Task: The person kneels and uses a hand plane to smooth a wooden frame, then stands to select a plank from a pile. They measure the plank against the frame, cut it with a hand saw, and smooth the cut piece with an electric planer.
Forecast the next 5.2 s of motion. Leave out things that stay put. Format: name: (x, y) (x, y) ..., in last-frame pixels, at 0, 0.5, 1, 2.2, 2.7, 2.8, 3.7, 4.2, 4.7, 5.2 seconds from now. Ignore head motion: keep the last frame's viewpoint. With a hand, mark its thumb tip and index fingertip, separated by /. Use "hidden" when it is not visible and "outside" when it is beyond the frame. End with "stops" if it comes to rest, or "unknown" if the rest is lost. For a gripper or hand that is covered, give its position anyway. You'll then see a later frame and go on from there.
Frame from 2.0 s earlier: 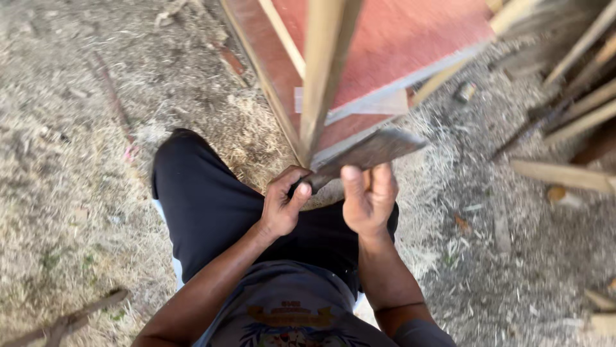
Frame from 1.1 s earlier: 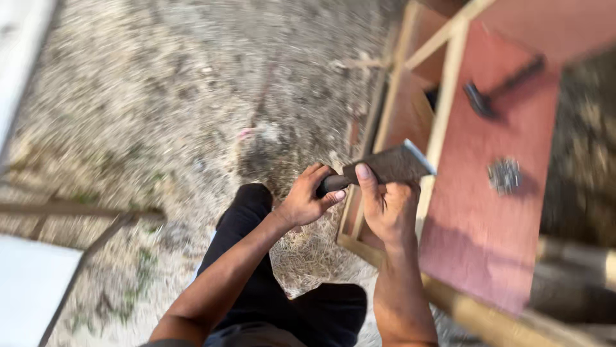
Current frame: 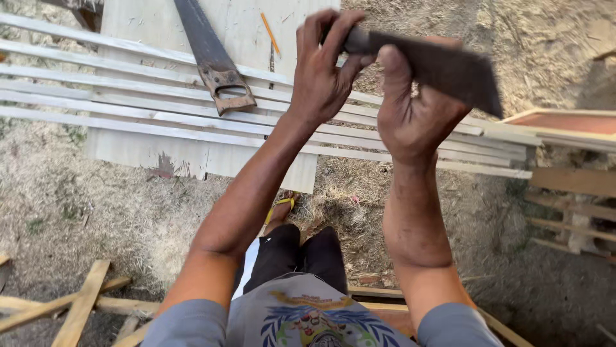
wide chisel with black handle: (424, 64) (323, 46) (501, 85) outside outside outside outside outside outside outside
left hand: (365, 66)/(352, 24) (313, 93)/(281, 67) (454, 136)/(445, 127) outside outside outside outside outside outside outside
right hand: (390, 64)/(391, 58) (305, 39)/(307, 37) (466, 147)/(477, 108) outside outside outside outside outside outside outside

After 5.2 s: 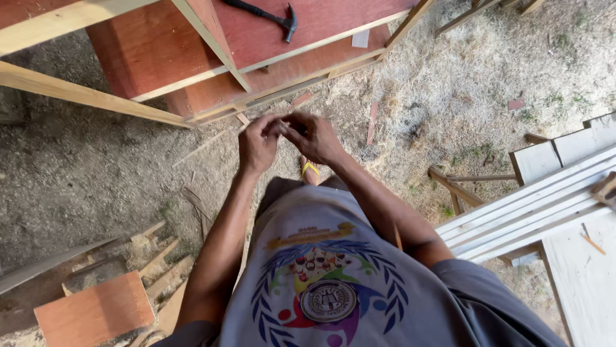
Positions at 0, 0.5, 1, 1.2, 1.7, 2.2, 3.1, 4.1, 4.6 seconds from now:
left hand: (277, 128)/(279, 118) (262, 193)/(263, 184) (209, 226)/(205, 216) (201, 243)/(196, 238) outside outside outside outside outside
right hand: (285, 132)/(288, 122) (273, 203)/(277, 190) (218, 239)/(215, 223) (215, 249)/(208, 236) outside outside outside outside outside

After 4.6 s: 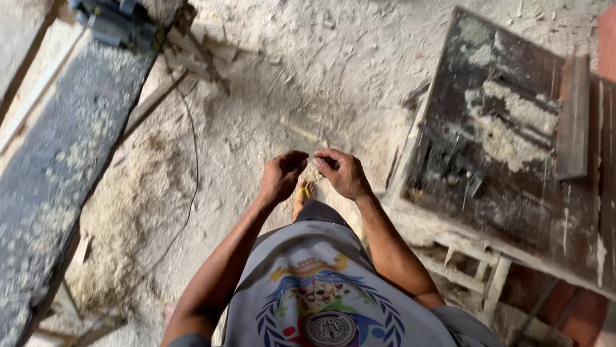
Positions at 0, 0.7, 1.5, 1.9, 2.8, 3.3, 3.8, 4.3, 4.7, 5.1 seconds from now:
left hand: (304, 162)/(304, 155) (347, 22)/(348, 22) outside outside outside outside outside outside outside outside
right hand: (317, 163)/(317, 156) (351, 22)/(351, 21) outside outside outside outside outside outside outside outside

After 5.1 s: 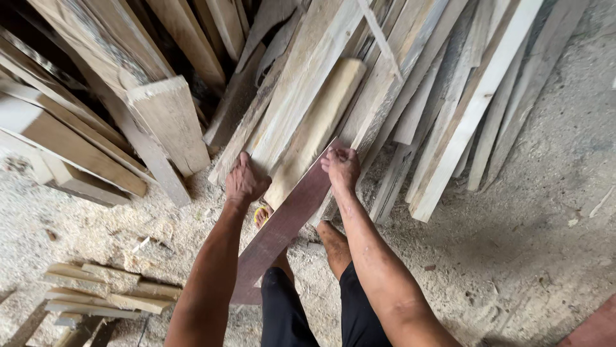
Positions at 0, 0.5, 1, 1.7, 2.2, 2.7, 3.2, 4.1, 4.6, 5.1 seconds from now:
long pale wooden plank: (316, 67) (411, 2) outside (489, 224) outside outside outside outside outside outside
red L-shaped plywood offcut: (287, 222) (243, 267) (243, 267) (243, 267) (243, 267) (243, 267) (243, 267) hidden hidden hidden
left hand: (267, 177)/(249, 159) (311, 211)/(356, 249) outside outside outside outside outside outside outside outside
right hand: (331, 149)/(335, 149) (355, 157)/(339, 148) (448, 291)/(406, 258) outside outside outside outside outside outside outside

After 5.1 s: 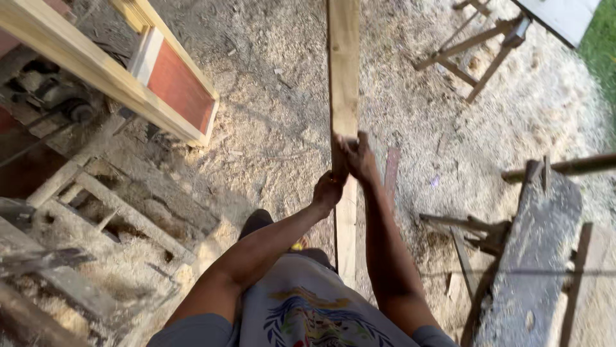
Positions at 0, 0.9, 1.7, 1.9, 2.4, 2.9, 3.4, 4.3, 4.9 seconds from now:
long pale wooden plank: (345, 149) outside outside outside outside outside outside outside outside
left hand: (346, 173)/(341, 180) outside outside outside outside outside outside outside outside
right hand: (338, 140)/(354, 137) (261, 15)/outside outside outside outside outside outside outside outside

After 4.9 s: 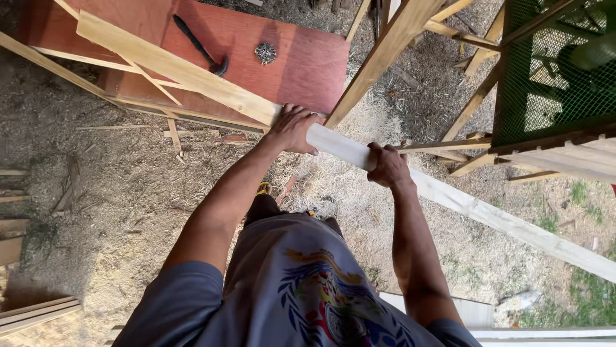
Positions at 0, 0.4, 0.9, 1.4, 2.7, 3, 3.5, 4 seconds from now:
long pale wooden plank: (351, 151) (355, 140) (362, 132) (364, 130) (342, 314) (328, 339) outside outside
left hand: (312, 159)/(318, 121) (315, 148)/(319, 110) (358, 114)/(344, 120) (366, 118)/(349, 121) (337, 286)/(323, 273) (323, 307)/(300, 294) (374, 328)/(349, 313) (394, 340)/(370, 326)
right hand: (373, 176)/(369, 148) (383, 161)/(372, 136) (383, 150)/(370, 124) (383, 147)/(372, 122) (337, 313)/(365, 325) outside outside outside

